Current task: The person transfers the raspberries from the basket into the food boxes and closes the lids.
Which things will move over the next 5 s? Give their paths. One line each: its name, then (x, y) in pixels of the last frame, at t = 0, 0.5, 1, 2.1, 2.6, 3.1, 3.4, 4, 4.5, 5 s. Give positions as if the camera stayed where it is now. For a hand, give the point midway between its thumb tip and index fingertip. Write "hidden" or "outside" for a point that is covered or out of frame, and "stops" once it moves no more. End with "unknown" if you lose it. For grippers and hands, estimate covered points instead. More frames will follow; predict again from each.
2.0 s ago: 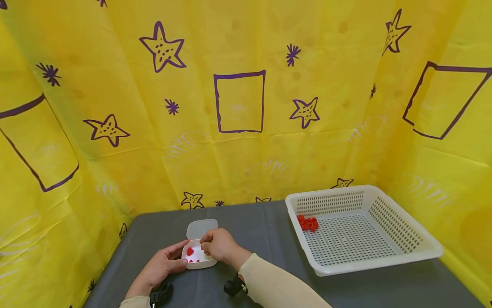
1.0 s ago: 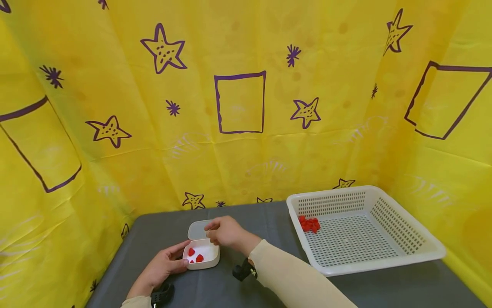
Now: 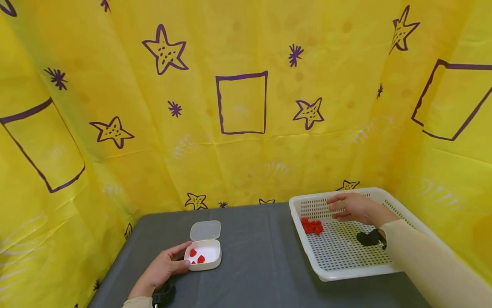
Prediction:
red raspberry: hidden hidden hidden hidden (319, 229) (321, 230) (322, 219) (305, 182) (247, 187) (209, 230)
right hand: (326, 206) (321, 221) (314, 226) (319, 232) (320, 234) (324, 235) (321, 221) (302, 182) (243, 189) (203, 231)

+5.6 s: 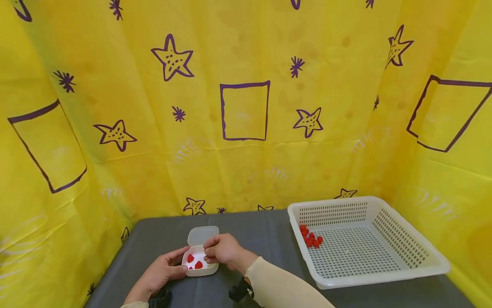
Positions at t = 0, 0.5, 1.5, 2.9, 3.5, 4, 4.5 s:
right hand: (199, 253) (199, 256) (198, 253) (312, 205) (307, 230) (304, 234) (313, 240)

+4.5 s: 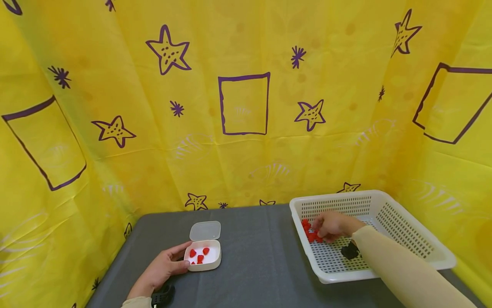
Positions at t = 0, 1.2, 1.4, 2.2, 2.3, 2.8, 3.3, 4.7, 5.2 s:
red raspberry: (312, 230) (319, 213) (314, 204) (266, 201) (258, 203) (218, 226) (206, 257) (205, 262) (205, 262)
right hand: (315, 235) (317, 216) (312, 204) (261, 198) (252, 201) (212, 227) (200, 255) (217, 213) (285, 183)

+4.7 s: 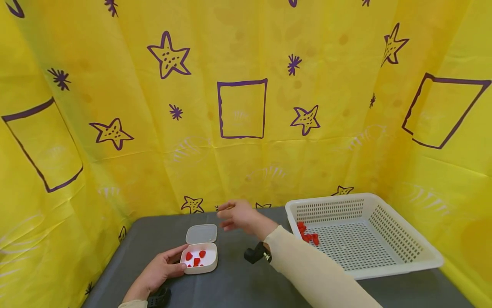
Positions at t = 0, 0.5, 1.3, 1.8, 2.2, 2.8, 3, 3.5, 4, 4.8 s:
red raspberry: hidden hidden hidden hidden (313, 238) (312, 236) (313, 237) (313, 219) (290, 199) (222, 233)
right hand: (214, 215) (282, 185) (312, 222) (308, 237) (312, 243) (314, 241) (315, 239) (311, 218) (287, 200) (217, 230)

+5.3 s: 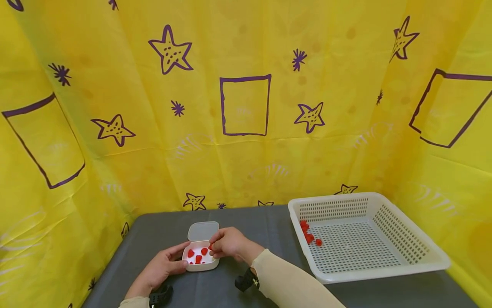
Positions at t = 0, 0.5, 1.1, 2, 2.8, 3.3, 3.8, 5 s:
red raspberry: (318, 242) (318, 242) (318, 242) (318, 242) (318, 242) (318, 242) (315, 240) (293, 199)
right hand: (205, 249) (204, 250) (207, 234) (306, 198) (307, 236) (314, 243) (316, 243) (292, 199)

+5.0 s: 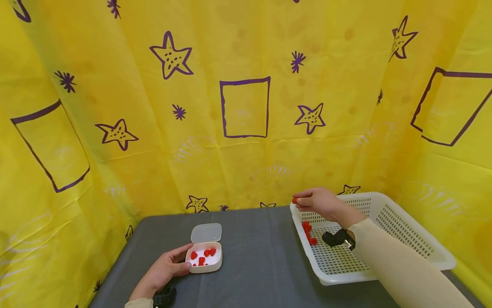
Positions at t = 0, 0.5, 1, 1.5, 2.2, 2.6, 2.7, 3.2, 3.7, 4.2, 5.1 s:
red raspberry: (294, 200) (249, 215) (217, 243) (213, 249) (216, 258) stops
right hand: (293, 200) (245, 217) (214, 247) (209, 253) (209, 247) (237, 204) (252, 197) (305, 213) (301, 233) (308, 230) (310, 241)

